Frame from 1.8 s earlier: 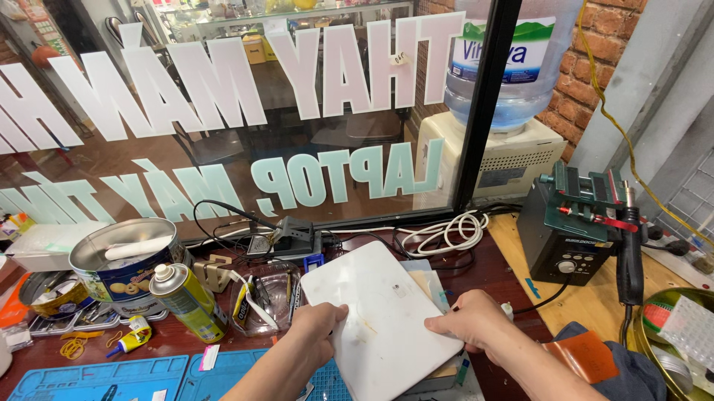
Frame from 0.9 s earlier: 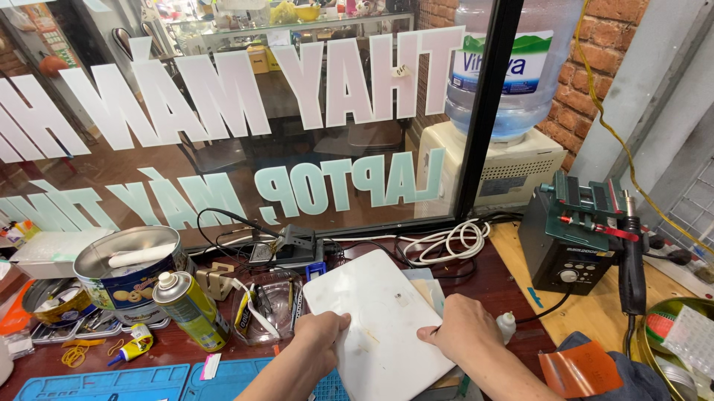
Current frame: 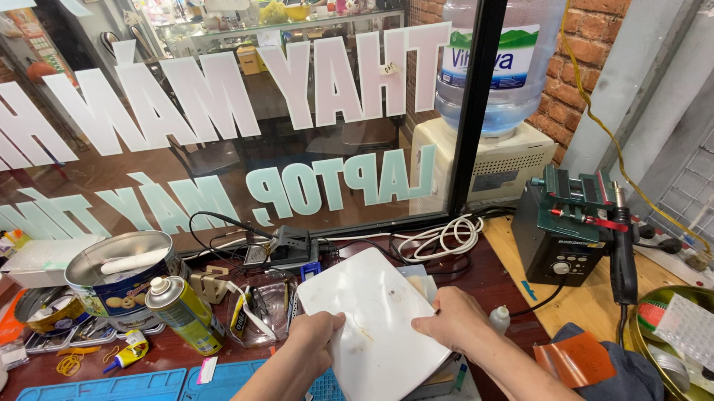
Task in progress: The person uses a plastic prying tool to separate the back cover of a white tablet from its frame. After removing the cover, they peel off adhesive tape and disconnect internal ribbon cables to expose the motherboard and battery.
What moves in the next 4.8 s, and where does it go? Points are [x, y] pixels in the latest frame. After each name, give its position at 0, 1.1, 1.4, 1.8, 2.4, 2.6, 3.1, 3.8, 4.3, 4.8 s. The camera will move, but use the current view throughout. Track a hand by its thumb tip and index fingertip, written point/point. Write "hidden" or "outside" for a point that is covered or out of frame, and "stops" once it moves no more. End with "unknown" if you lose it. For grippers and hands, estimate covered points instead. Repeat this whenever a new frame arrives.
left hand: [340, 316]/[334, 328] [337, 323]/[330, 331] [337, 320]/[333, 328] [339, 318]/[336, 332] [341, 317]/[336, 328] [341, 317]/[334, 328] [343, 318]/[333, 330] [342, 319]/[332, 331] [341, 317]/[332, 330] [312, 313]/[335, 314]
right hand: [415, 329]/[437, 319] [404, 328]/[429, 315] [404, 323]/[426, 304] [407, 320]/[430, 317] [426, 280]/[431, 281] [419, 282]/[422, 294] [395, 312]/[414, 302] [397, 309]/[407, 295] [396, 291]/[415, 294] [442, 315]/[433, 325]

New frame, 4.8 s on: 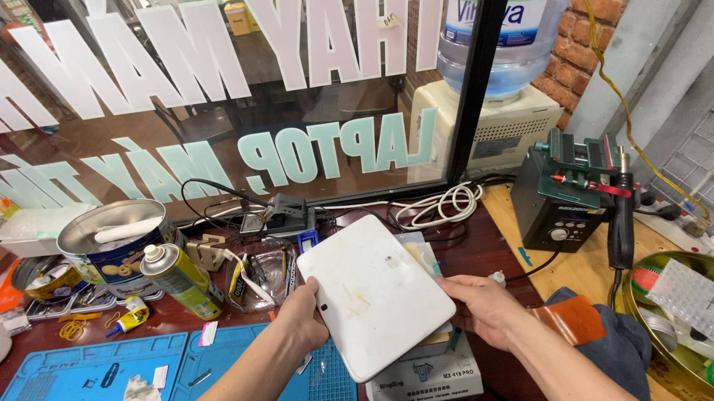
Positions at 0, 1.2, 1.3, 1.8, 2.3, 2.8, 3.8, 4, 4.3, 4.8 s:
white tablet body: [374, 295] [372, 316] [375, 317] [375, 317] [373, 316] stops
white tablet back cover: [374, 295] [372, 316] [375, 317] [375, 317] [373, 316] stops
thin flat prying tool: hidden [459, 262] [459, 263] [440, 265] [436, 266] [432, 264] [435, 250] stops
left hand: [313, 278]/[336, 279] [346, 281]/[332, 287] [355, 288]/[335, 288] stops
right hand: [442, 279]/[432, 289] [465, 252]/[447, 260] [467, 248]/[444, 258] [452, 261]/[444, 262] [450, 264]/[438, 267] [442, 259]/[432, 262] [447, 248]/[438, 254] stops

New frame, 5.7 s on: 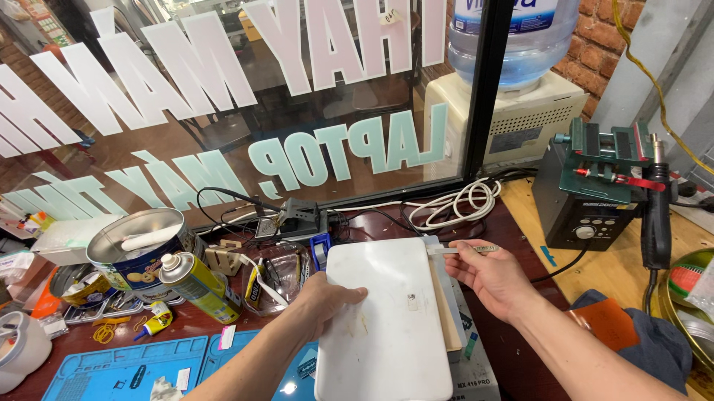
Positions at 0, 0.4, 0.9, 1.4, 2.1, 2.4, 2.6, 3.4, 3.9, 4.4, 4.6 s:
white tablet body: [382, 319] [381, 320] [378, 319] [378, 319] [360, 321] [377, 300] [382, 292] [384, 302] stops
white tablet back cover: [382, 319] [381, 320] [378, 319] [378, 319] [360, 321] [377, 300] [382, 292] [384, 302] stops
thin flat prying tool: [463, 250] [447, 252] [458, 242] [460, 265] [462, 259] [486, 280] [488, 277] [509, 283] [509, 287] [489, 286] [497, 279]
left hand: [365, 292]/[345, 292] [364, 293]/[344, 292] [366, 293]/[349, 294] [339, 285]/[351, 297] [346, 268]/[352, 276] [325, 260]/[326, 270] [314, 277]/[323, 281] [341, 300]/[295, 278] [343, 298]/[303, 278] [341, 298]/[296, 277] [340, 298]/[295, 277]
right hand: [463, 245]/[453, 248] [460, 244]/[450, 249] [448, 239]/[442, 242] [444, 275]/[444, 280] [442, 255]/[437, 274] [460, 268]/[452, 279] [460, 272]/[454, 283] [505, 271]/[500, 277] [502, 275]/[498, 282] [489, 280]/[485, 286] [489, 273]/[485, 280]

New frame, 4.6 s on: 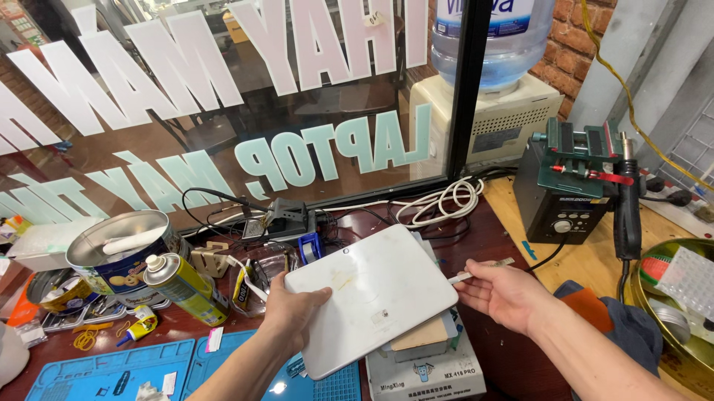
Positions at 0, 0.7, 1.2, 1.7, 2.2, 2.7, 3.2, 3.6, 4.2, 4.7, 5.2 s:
thin flat prying tool: [480, 271] [481, 261] [468, 256] [466, 259] [469, 259] [465, 255] [468, 251] [469, 251] [454, 258] [462, 251] [465, 254]
right hand: [472, 265]/[469, 272] [469, 259]/[466, 264] [462, 247]/[459, 253] [463, 246]/[459, 253] [464, 247]/[461, 255] [458, 246]/[454, 252] [460, 244]/[454, 253] [461, 245]/[457, 252] [457, 247]/[453, 255] [453, 243]/[449, 252] [453, 272]/[459, 283]

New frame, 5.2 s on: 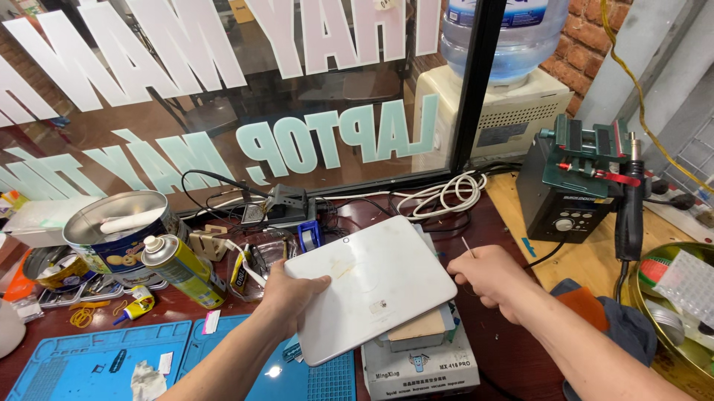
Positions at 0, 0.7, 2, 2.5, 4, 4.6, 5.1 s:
thin flat prying tool: [467, 248] [450, 248] [442, 217] [455, 227] [444, 220] [440, 212] [424, 213]
left hand: [328, 279]/[293, 264] [327, 278]/[284, 261] [334, 278]/[300, 262] [329, 279]/[299, 265] [329, 278]/[293, 260] [329, 277]/[294, 260] [313, 271]/[292, 263]
right hand: [455, 266]/[460, 277] [433, 271]/[449, 278] [445, 219]/[453, 237] [456, 220]/[453, 228] [438, 216]/[434, 224] [438, 204]/[432, 215] [446, 206]/[436, 209]

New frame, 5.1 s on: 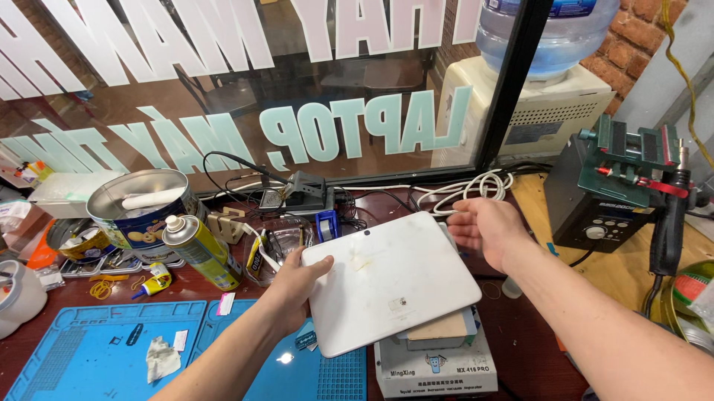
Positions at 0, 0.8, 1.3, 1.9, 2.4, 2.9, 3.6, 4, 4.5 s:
white tablet body: [390, 282] [390, 318] [389, 274] [406, 282] [404, 283] [393, 274] [421, 279] [423, 289] [423, 289]
white tablet back cover: [390, 282] [415, 244] [474, 180] [469, 181] [467, 173] [514, 197] [529, 175] [469, 153] [377, 232]
thin flat prying tool: [448, 212] hidden hidden [556, 233] [546, 233] [595, 246] [620, 230] [566, 205] [513, 189]
left hand: [331, 261]/[309, 251] [311, 248]/[330, 252] [314, 252]/[333, 253] [340, 255]/[354, 261] [335, 259]/[347, 258] [320, 254]/[330, 251] [350, 255]/[361, 255] [328, 239]/[339, 255] [304, 247]/[325, 247]
right hand: [473, 207]/[462, 209] [479, 213]/[483, 216] [557, 201]/[553, 207] [538, 208]/[546, 217] [537, 204]/[539, 210] [567, 232]/[569, 235] [590, 211]/[603, 222] [539, 186]/[543, 194] [470, 204]/[458, 185]

